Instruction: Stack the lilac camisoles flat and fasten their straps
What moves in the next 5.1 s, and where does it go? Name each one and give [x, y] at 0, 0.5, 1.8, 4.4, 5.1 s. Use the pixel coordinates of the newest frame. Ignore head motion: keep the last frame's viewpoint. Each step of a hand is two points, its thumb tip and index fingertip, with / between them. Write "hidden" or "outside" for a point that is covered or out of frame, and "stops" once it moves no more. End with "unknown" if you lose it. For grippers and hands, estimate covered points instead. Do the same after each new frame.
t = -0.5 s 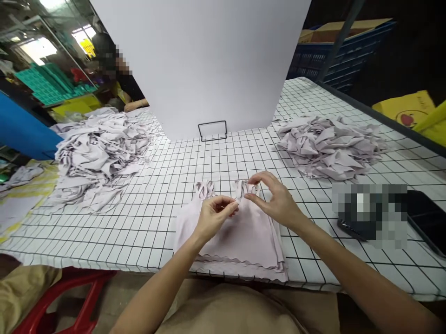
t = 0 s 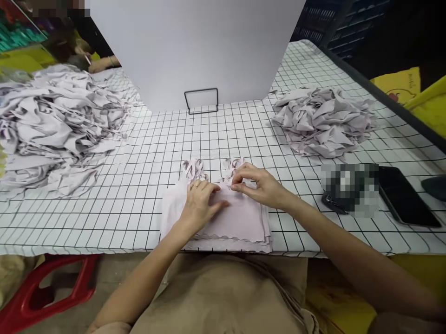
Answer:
left hand: [227, 198]/[222, 194] [224, 198]/[222, 200] [224, 198]/[223, 202] unknown
right hand: [230, 186]/[234, 189] [223, 190]/[225, 195] [227, 192]/[229, 201] unknown

